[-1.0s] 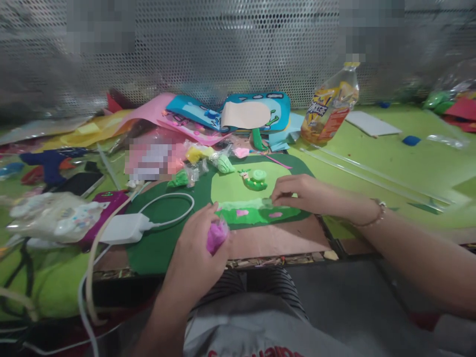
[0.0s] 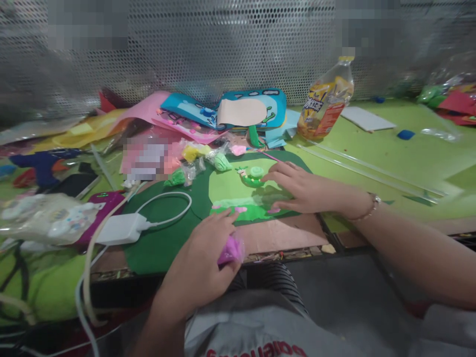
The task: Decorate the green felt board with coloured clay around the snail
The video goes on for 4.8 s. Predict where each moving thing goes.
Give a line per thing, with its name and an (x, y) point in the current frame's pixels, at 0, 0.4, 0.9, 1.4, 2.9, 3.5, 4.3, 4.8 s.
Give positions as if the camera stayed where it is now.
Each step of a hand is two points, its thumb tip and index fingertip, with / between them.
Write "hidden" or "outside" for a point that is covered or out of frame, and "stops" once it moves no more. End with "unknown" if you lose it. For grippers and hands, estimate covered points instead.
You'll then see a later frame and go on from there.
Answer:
purple clay in plastic bag: (231, 250) (233, 252) (233, 252) (232, 251) (234, 250) (227, 287) (216, 315) (223, 317)
left hand: (232, 250)/(239, 231) (232, 255)/(244, 233) (233, 255)/(244, 233) (233, 254)/(244, 229) (235, 254)/(244, 227) (248, 305)/(245, 260) (221, 308)/(231, 295) (209, 312)/(231, 303)
right hand: (273, 207)/(264, 183) (270, 210)/(256, 174) (270, 209)/(258, 171) (267, 209)/(256, 168) (264, 214)/(254, 171) (251, 287)/(241, 278) (247, 314)/(246, 316) (239, 317)/(233, 328)

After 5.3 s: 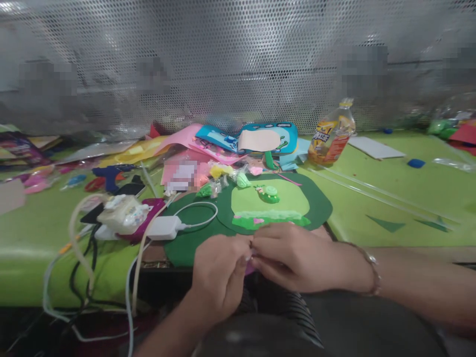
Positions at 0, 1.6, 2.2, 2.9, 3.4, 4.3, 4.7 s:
light green clay in plastic bag: (242, 179) (259, 177) (269, 168) (268, 165) (265, 162) (266, 176) (262, 177)
right hand: (259, 267)/(261, 282) (269, 174)/(277, 180) (284, 170)/(285, 155) (278, 171)/(274, 172) (275, 165)/(271, 159) (266, 177)/(270, 176) (266, 177)/(270, 181)

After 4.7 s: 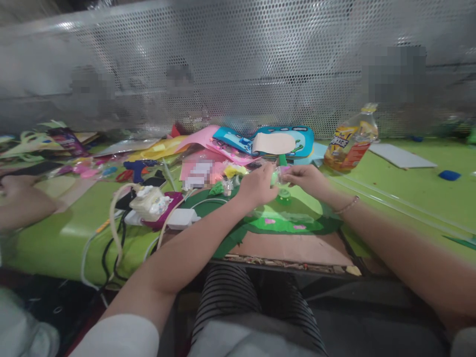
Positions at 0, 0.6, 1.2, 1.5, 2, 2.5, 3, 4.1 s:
left hand: (273, 186)/(273, 173) (274, 187)/(275, 174) (275, 189)/(279, 175) (278, 181)/(276, 172) (281, 172)/(277, 180) (276, 170)/(273, 179) (284, 183)/(282, 165) (284, 181)/(281, 167)
right hand: (280, 178)/(283, 182) (280, 180)/(285, 184) (277, 183)/(290, 186) (280, 178)/(289, 184) (278, 181)/(289, 184) (284, 171)/(290, 180) (286, 173)/(286, 172) (290, 168)/(288, 170)

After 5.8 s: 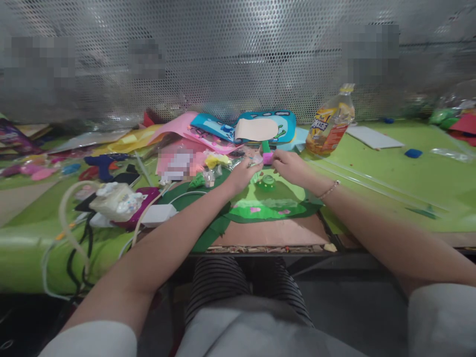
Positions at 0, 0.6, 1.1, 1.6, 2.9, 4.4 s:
light green clay in plastic bag: (254, 161) (247, 156) (244, 153) (244, 153) (245, 154) (255, 162)
left hand: (261, 165)/(261, 166) (251, 158)/(250, 161) (249, 155)/(251, 155) (249, 154)/(251, 152) (249, 157)/(249, 157) (256, 168)/(258, 163)
right hand: (275, 162)/(271, 168) (265, 179)/(263, 187) (256, 208)/(265, 212) (258, 212)/(262, 213) unknown

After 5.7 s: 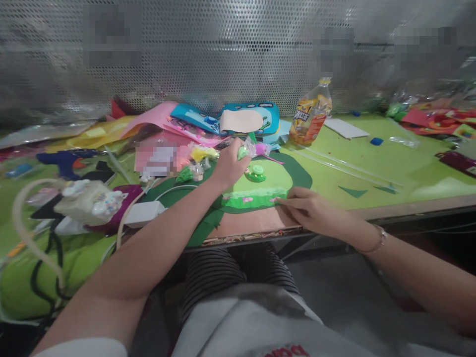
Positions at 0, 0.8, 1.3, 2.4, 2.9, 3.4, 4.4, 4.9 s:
light green clay in plastic bag: (245, 151) (245, 151) (245, 152) (248, 159) (248, 158) (227, 143) stops
left hand: (246, 157)/(245, 154) (246, 158)/(246, 154) (247, 158)/(248, 154) (251, 166)/(254, 160) (250, 162)/(250, 159) (228, 142)/(229, 144) stops
right hand: (289, 208)/(273, 203) (285, 213)/(273, 208) (283, 212)/(273, 207) (253, 157)/(256, 160) (257, 153)/(257, 155) (229, 199)/(226, 202) (239, 200)/(224, 201) (239, 200)/(222, 200)

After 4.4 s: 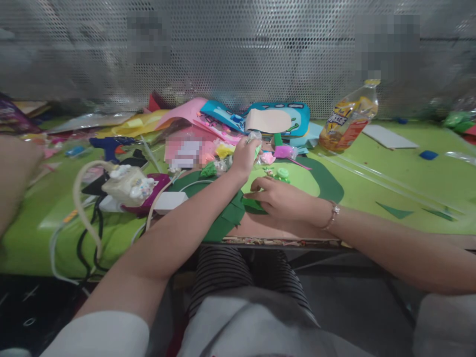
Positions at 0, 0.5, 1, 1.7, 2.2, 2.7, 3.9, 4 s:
light green clay in plastic bag: (255, 143) (255, 143) (255, 143) (258, 144) (271, 158) (259, 145) (277, 165) (276, 165)
left hand: (258, 141)/(257, 144) (258, 141)/(257, 144) (259, 143)/(257, 144) (262, 146)/(262, 148) (275, 166)/(279, 161) (264, 149)/(262, 151) (276, 170)/(277, 164) (275, 169)/(277, 164)
right hand: (261, 201)/(245, 200) (261, 201)/(244, 199) (263, 200)/(246, 200) (282, 159)/(282, 162) (285, 168)/(275, 169) (284, 176)/(280, 181) (284, 207)/(279, 216) (285, 205)/(274, 211)

